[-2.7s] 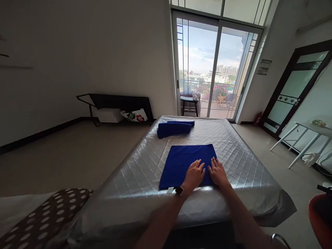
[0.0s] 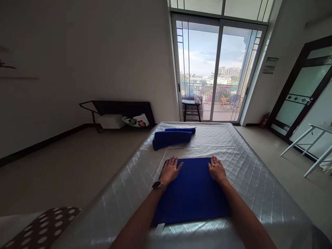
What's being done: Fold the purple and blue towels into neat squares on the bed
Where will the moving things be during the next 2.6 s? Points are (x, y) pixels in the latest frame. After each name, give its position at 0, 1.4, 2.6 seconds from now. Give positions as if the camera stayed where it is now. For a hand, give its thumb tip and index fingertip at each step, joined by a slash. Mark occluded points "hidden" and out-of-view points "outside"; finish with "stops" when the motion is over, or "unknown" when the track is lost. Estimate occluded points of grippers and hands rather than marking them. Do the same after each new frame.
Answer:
left hand: (181, 167)/(179, 160) (172, 165)/(165, 160) (162, 195)/(159, 183)
right hand: (208, 162)/(211, 156) (208, 162)/(210, 154) (211, 178)/(213, 168)

